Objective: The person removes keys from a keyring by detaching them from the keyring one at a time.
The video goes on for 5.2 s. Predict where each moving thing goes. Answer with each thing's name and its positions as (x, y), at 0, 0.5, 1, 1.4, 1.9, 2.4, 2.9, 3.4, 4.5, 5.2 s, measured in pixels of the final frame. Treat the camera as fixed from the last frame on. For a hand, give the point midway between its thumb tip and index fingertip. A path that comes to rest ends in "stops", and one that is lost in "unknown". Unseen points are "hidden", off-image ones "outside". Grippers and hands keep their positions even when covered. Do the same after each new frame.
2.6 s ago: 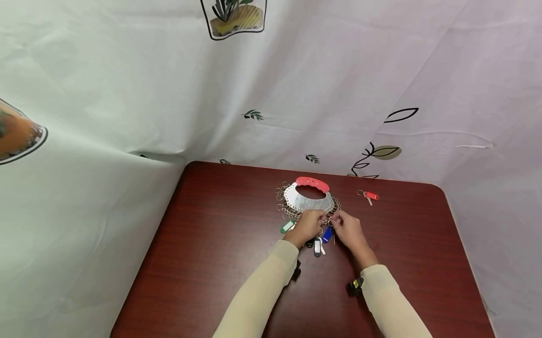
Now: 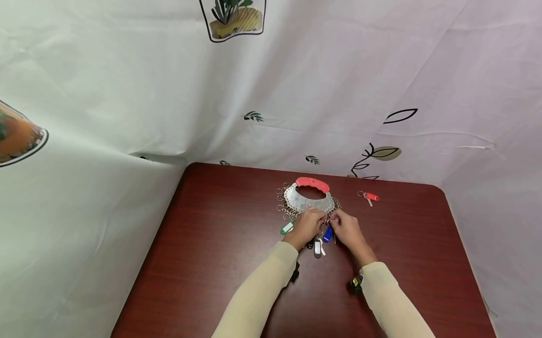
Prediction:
key with blue tag: (329, 234) (328, 233) (331, 230) (352, 221) (359, 217) (365, 213) (372, 210) stops
right hand: (330, 222) (327, 223) (336, 218) (357, 210) (363, 205) (363, 203) (342, 215) (321, 235) (322, 230) (319, 226)

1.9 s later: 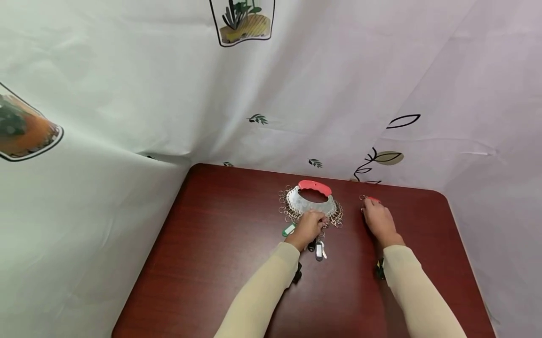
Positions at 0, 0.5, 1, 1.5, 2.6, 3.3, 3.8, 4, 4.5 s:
key with blue tag: (361, 220) (367, 216) (373, 213) stops
right hand: (365, 208) (365, 206) (344, 218) (323, 237) (324, 233) (321, 228) stops

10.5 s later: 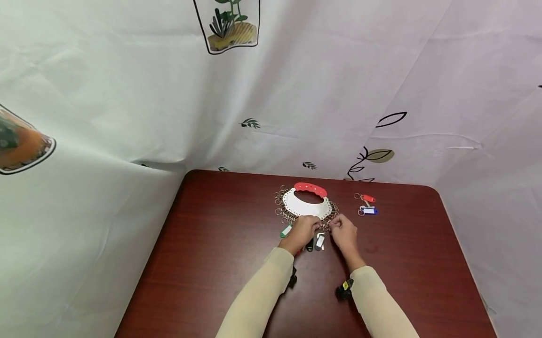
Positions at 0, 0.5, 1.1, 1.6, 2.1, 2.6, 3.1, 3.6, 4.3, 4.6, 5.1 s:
key with black tag and white label: (320, 241) (325, 236) (359, 227) (385, 233) (383, 231) (380, 229) stops
left hand: (318, 228) (317, 228) (317, 228) (316, 228) (316, 228) (317, 229) (305, 221) (298, 230) (300, 236) (303, 237) (305, 237)
right hand: (329, 227) (333, 224) (373, 219) (383, 216) (364, 224) (363, 223) (344, 230) (312, 237) (311, 242) (312, 238) (314, 237)

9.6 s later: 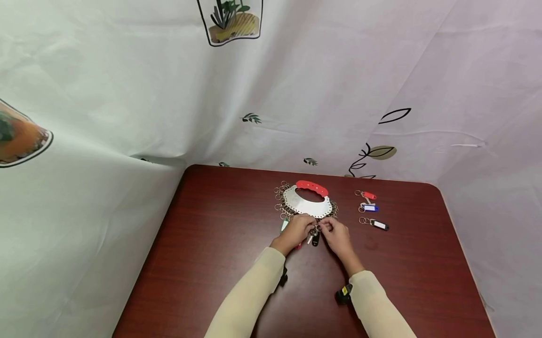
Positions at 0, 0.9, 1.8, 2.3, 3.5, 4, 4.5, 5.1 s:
silver key with black tag: (314, 238) (316, 237) (318, 237) (317, 237) (315, 235) (315, 234) (322, 229) (354, 229)
right hand: (318, 227) (319, 228) (321, 226) (319, 228) (320, 226) (320, 227) (328, 222) (351, 223)

